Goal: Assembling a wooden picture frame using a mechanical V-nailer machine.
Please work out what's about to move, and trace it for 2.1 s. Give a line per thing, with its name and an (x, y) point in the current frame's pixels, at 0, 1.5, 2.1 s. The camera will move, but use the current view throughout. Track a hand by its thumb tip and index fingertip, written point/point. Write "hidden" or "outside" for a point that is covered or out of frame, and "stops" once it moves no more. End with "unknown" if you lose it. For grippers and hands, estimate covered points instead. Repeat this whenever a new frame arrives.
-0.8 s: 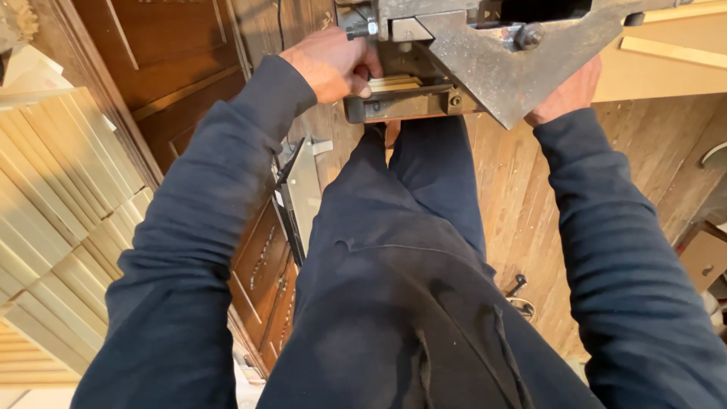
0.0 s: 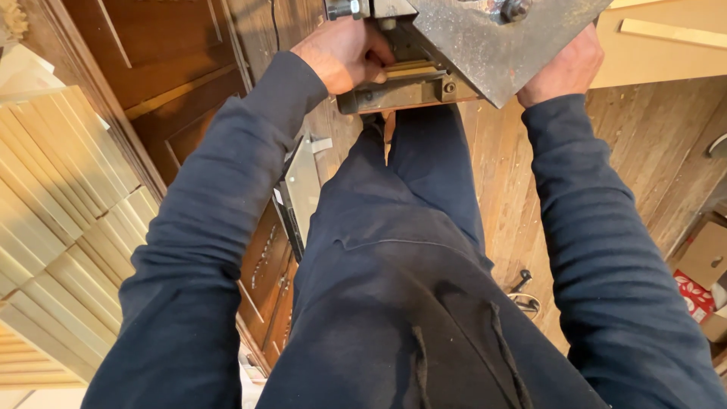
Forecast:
short light wooden frame moulding piece: (407, 69) (421, 55) (425, 63)
left hand: (375, 78)/(386, 59) (393, 62)/(396, 40) (397, 67)/(401, 45)
right hand: (525, 42)/(532, 18) (530, 44)/(530, 35) outside

